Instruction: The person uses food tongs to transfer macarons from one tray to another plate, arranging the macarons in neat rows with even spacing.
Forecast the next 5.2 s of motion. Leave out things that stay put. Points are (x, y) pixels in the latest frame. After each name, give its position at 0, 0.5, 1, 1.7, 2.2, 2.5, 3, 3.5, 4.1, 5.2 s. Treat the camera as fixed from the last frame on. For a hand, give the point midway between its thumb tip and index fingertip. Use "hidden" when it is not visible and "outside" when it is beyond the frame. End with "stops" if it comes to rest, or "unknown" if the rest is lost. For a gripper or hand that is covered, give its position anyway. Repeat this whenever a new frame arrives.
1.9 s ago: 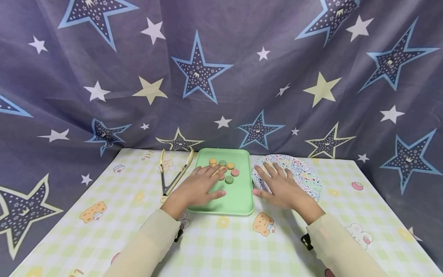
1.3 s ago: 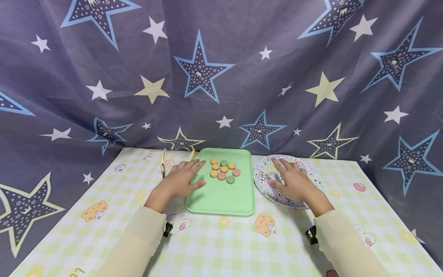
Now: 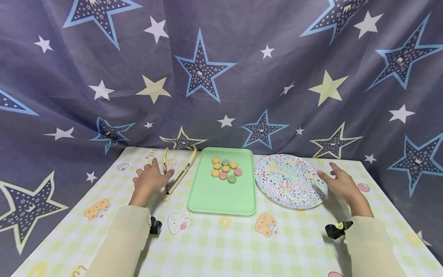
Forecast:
yellow food tongs: (175, 173) (175, 173) (175, 173) (176, 171) (176, 171) (176, 170) (176, 164) (184, 162) (197, 166) (194, 179)
left hand: (159, 163) (163, 167) (170, 173) (171, 173) (168, 168) (167, 168) (171, 165) (177, 162) (190, 164) (183, 179)
right hand: (318, 165) (323, 173) (320, 182) stops

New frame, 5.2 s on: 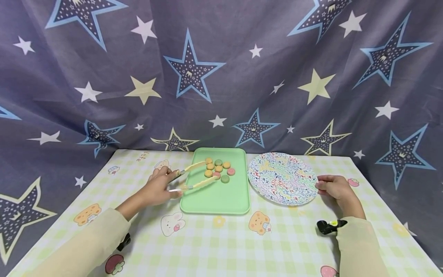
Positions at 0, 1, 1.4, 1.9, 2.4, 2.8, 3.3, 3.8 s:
yellow food tongs: (187, 180) (186, 180) (187, 180) (187, 175) (197, 166) (213, 163) (229, 162) (238, 164)
yellow macaron: (208, 173) (208, 173) (209, 172) (210, 167) (218, 158) (234, 155) (250, 154) (258, 157)
left hand: (175, 180) (173, 182) (173, 181) (174, 176) (184, 168) (200, 164) (217, 163) (227, 164)

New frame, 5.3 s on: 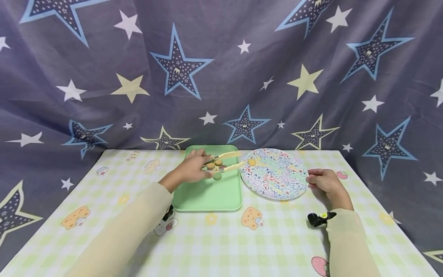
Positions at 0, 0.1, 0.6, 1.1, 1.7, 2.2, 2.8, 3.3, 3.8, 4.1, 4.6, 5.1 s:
yellow food tongs: (220, 164) (218, 165) (199, 174) (186, 178) (184, 179) (185, 179) (190, 171) (208, 166) (229, 164) (234, 162) (242, 163) (242, 164)
pink macaron: (209, 173) (209, 173) (209, 173) (209, 173) (209, 173) (209, 172) (214, 165) (230, 160) (248, 159) (254, 158) (260, 159) (261, 161)
left hand: (207, 165) (206, 167) (186, 175) (173, 179) (171, 180) (172, 178) (176, 172) (193, 167) (212, 164) (220, 162) (230, 163) (230, 164)

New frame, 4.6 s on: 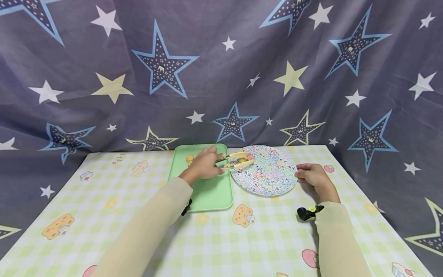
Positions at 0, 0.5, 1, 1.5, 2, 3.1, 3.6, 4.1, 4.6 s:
yellow food tongs: (232, 162) (232, 162) (232, 162) (213, 157) (189, 158) (169, 170) (169, 171) (169, 171) (169, 167)
left hand: (219, 162) (220, 163) (220, 162) (202, 159) (176, 161) (157, 173) (158, 172) (157, 173) (157, 169)

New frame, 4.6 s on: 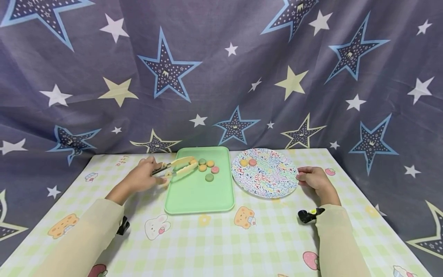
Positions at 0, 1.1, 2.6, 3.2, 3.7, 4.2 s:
yellow food tongs: (172, 168) (194, 158) (232, 158) (239, 162) (243, 164) (246, 165)
yellow macaron: (193, 162) (214, 152) (249, 154) (256, 158) (261, 160) (262, 161)
left hand: (160, 170) (182, 160) (220, 160) (227, 162) (231, 164) (234, 164)

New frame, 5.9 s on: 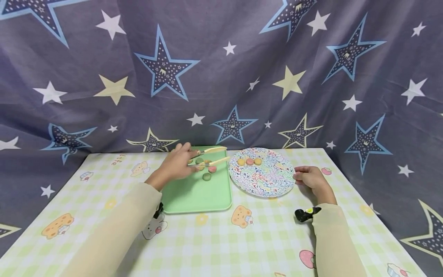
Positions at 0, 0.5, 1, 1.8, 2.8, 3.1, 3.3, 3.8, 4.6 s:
yellow food tongs: (206, 158) (183, 156) (169, 162) stops
left hand: (194, 159) (172, 159) (158, 163) (155, 166) (155, 166) (154, 167) (155, 166) stops

